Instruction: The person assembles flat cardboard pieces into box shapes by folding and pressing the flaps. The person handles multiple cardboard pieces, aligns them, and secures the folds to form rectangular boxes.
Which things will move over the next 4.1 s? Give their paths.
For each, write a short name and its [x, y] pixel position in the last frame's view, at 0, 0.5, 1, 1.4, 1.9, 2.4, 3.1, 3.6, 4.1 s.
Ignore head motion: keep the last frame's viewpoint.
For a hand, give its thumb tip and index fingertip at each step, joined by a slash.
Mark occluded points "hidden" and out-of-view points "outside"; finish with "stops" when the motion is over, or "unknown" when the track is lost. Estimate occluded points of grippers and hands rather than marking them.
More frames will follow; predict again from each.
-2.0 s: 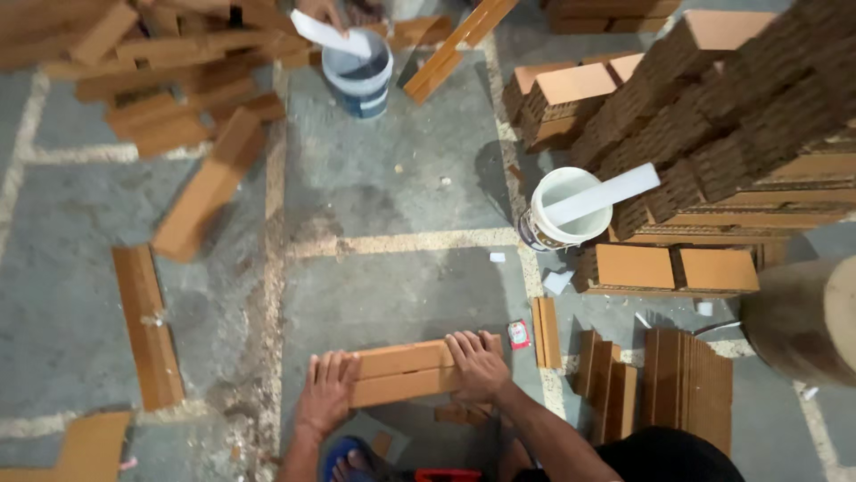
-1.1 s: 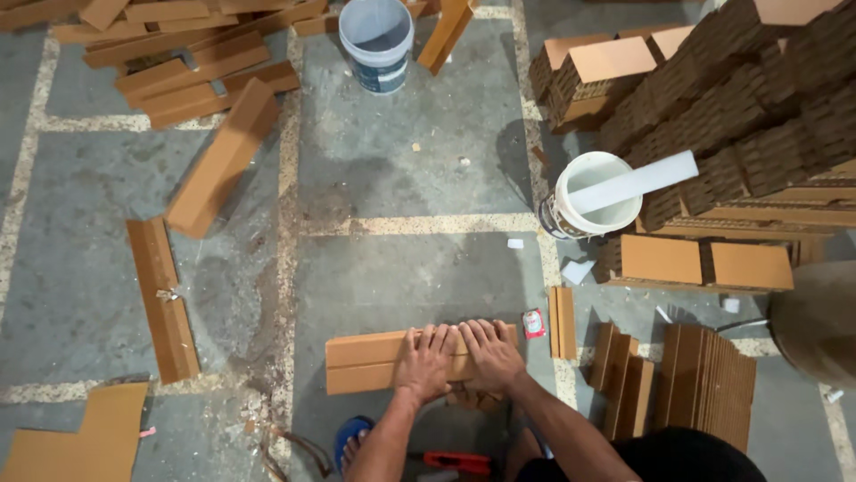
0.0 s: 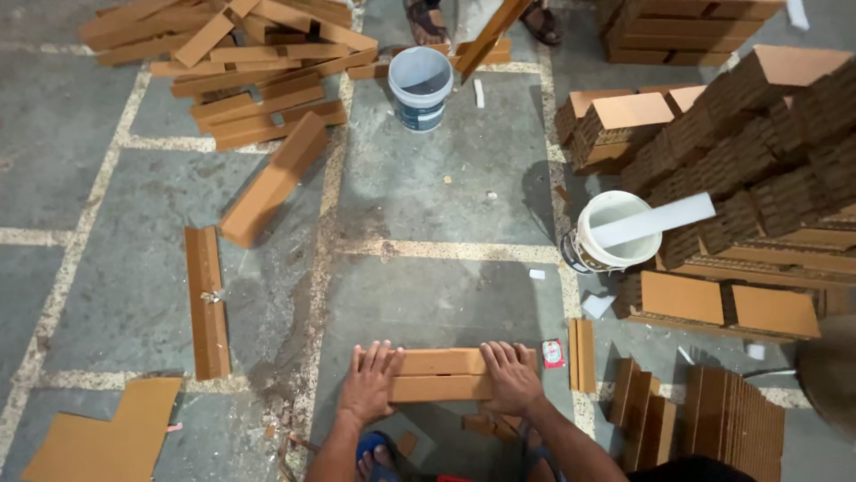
left hand: [394, 411]/[399, 348] [469, 399]/[477, 343] [470, 401]/[475, 342] [469, 396]/[472, 335] [468, 393]/[473, 345] [399, 378]/[412, 345] [396, 391]/[402, 347] [468, 378]/[472, 347] [394, 376]/[405, 343]
right hand: [483, 406]/[485, 343] [485, 401]/[491, 341] [501, 401]/[513, 341] [505, 397]/[511, 335] [470, 405]/[482, 344] [483, 400]/[483, 342] [484, 400]/[486, 343] [474, 405]/[482, 344] [482, 395]/[483, 339]

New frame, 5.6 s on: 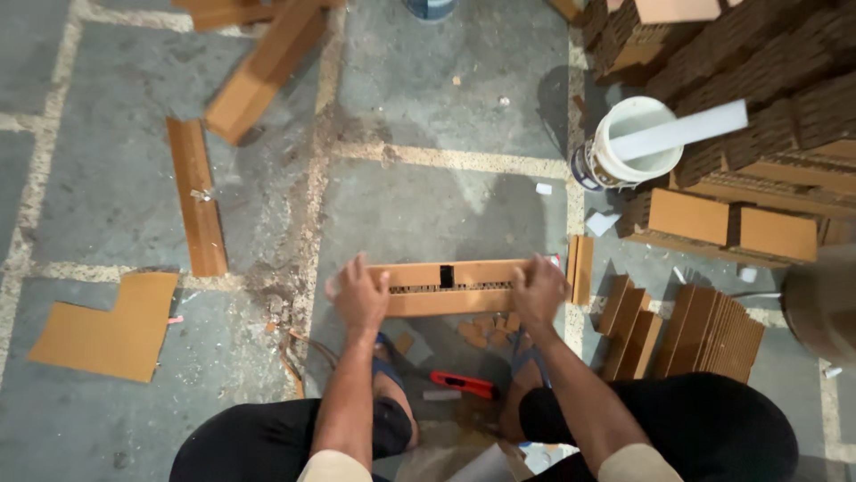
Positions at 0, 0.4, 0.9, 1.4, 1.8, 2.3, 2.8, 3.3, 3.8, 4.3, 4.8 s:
assembled cardboard block with edge strips: [449, 287] [446, 285] [452, 289] [445, 293] [450, 285] [446, 284] [466, 292] [450, 298] [453, 276] [451, 268] [442, 274]
left hand: [386, 269]/[360, 252] [442, 252]/[434, 246] [411, 261]/[395, 253] [372, 265]/[351, 246] [440, 260]/[426, 240] [451, 254]/[435, 227] outside outside [442, 211]/[412, 183] [347, 261]/[354, 263] [436, 310]/[420, 241]
right hand: [516, 272]/[536, 255] [447, 252]/[452, 234] [480, 254]/[492, 240] [507, 258]/[517, 246] [454, 259]/[462, 243] [458, 289]/[466, 253] [482, 331]/[493, 291] [483, 329]/[490, 300] [527, 269]/[544, 254] [561, 249]/[546, 241] [464, 310]/[467, 250]

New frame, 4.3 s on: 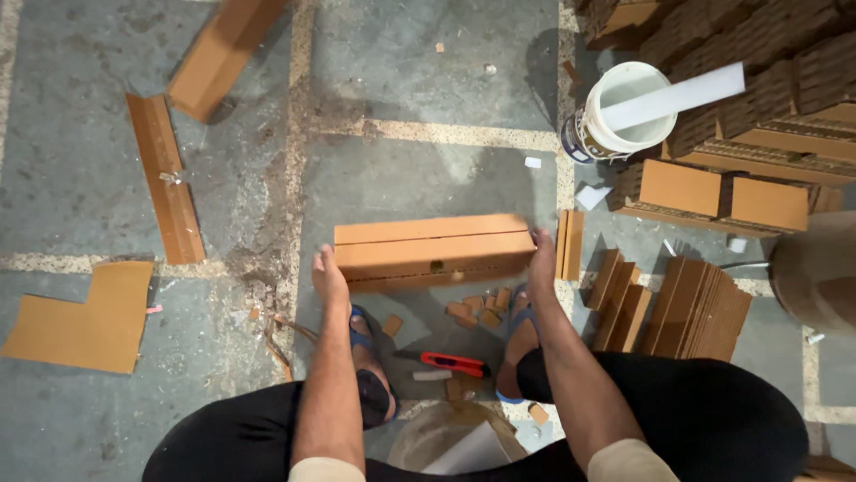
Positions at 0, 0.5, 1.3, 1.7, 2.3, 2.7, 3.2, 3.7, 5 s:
assembled cardboard block with edge strips: [435, 250] [425, 257] [426, 251] [427, 254] [431, 254] [432, 256] [428, 271] [429, 268] [431, 259]
left hand: [328, 246]/[336, 248] [420, 294]/[402, 224] [396, 285]/[393, 222] [372, 287]/[367, 235] [438, 276]/[431, 225] [431, 266]/[430, 227] [367, 306]/[364, 244] [356, 250]/[317, 239] [428, 244]/[423, 226]
right hand: [546, 228]/[532, 221] [449, 293]/[451, 232] [464, 275]/[459, 219] [485, 274]/[485, 221] [444, 282]/[440, 222] [447, 278]/[441, 227] [486, 288]/[483, 227] [501, 241]/[524, 220] [436, 239]/[439, 221]

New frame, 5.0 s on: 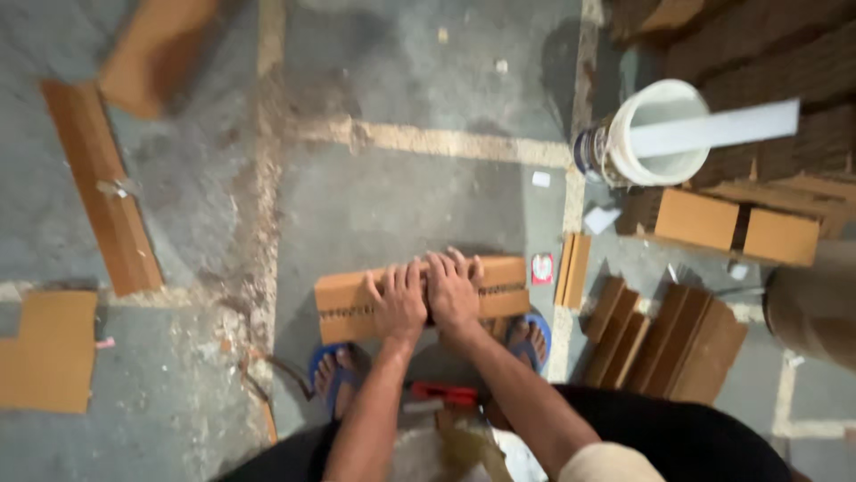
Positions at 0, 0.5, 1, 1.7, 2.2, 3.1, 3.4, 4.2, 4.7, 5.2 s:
assembled cardboard block with edge strips: [421, 297] [428, 298] [428, 297] [427, 307] [423, 307] [446, 313] [469, 305] outside outside outside
thick stack of cardboard angle strips: [687, 343] [687, 343] [687, 343] [687, 343] [687, 343] [687, 343] [687, 343] [687, 343] [687, 343] [707, 393]
left hand: [419, 279]/[413, 258] [388, 277]/[350, 255] [355, 281]/[323, 257] [428, 279]/[409, 257] [324, 310]/[321, 316] outside [432, 432]/[437, 358] unknown
right hand: [428, 275]/[432, 254] [473, 268]/[480, 247] [506, 266]/[515, 248] [430, 279]/[437, 261] [522, 279]/[521, 284] [485, 341]/[469, 278] [504, 335]/[484, 270] outside outside [657, 438]/[696, 442]

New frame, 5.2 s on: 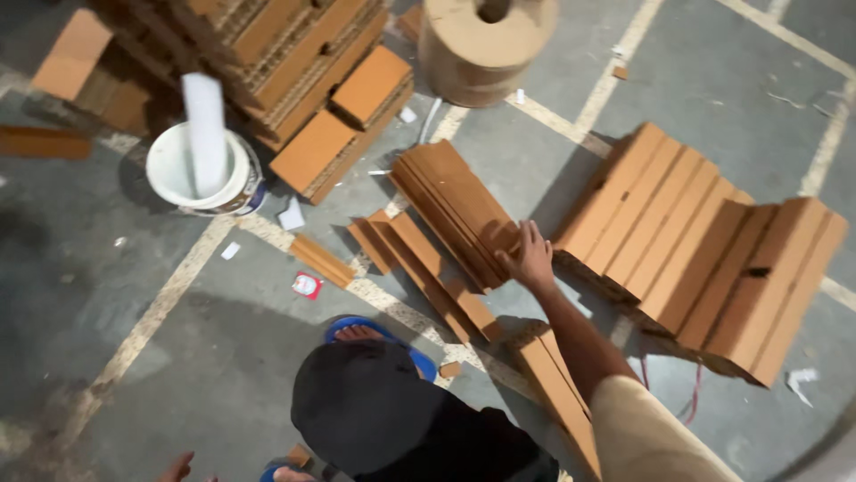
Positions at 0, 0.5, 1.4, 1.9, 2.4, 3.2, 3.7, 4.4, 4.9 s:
assembled cardboard block with edge strips: [555, 395] [555, 395] [568, 361] [551, 163] [554, 155] [575, 174] [575, 174] [575, 174] hidden
notched honeycomb cardboard block: [344, 123] [344, 123] [344, 123] [344, 123] [344, 123] [344, 123] [337, 123] [286, 219] outside
thick stack of cardboard angle strips: [455, 212] [425, 234] [414, 218] [414, 218] [414, 218] [408, 251] [397, 239] stops
left hand: [221, 459]/[199, 423] [226, 464]/[203, 427] [273, 442]/[254, 405] [275, 453]/[256, 417] [273, 459]/[252, 422] outside outside/[281, 464] outside outside
right hand: [498, 257]/[520, 224] [451, 285]/[468, 250] [560, 380]/[598, 342] [528, 181]/[576, 170] [496, 217]/[511, 188] [394, 230]/[385, 214] [329, 194]/[293, 162] [349, 233]/[292, 149] [134, 463]/[16, 397]

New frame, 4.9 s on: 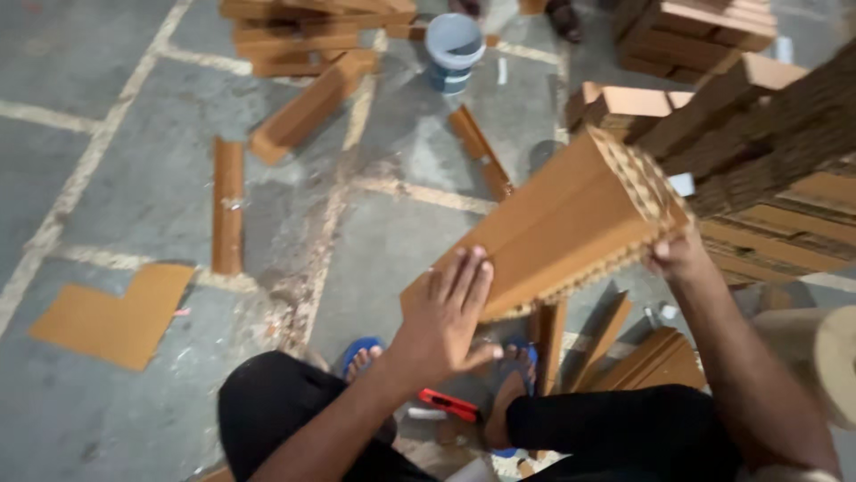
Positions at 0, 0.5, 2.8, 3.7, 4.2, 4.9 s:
notched honeycomb cardboard block: [548, 228] [442, 250] [451, 276] stops
notched glued cardboard angle strip: [481, 154] [481, 154] [495, 146] [408, 138] [457, 163] [546, 236]
left hand: [496, 348]/[483, 262] [387, 278]/[362, 222] [419, 287]/[417, 282] [464, 247]/[456, 221] [499, 256]/[488, 255] [521, 316]/[516, 290]
right hand: [653, 248]/[632, 176] [377, 275]/[378, 233] [511, 201]/[531, 184] [467, 295]/[467, 249] [482, 306]/[478, 292] [548, 263]/[571, 210]

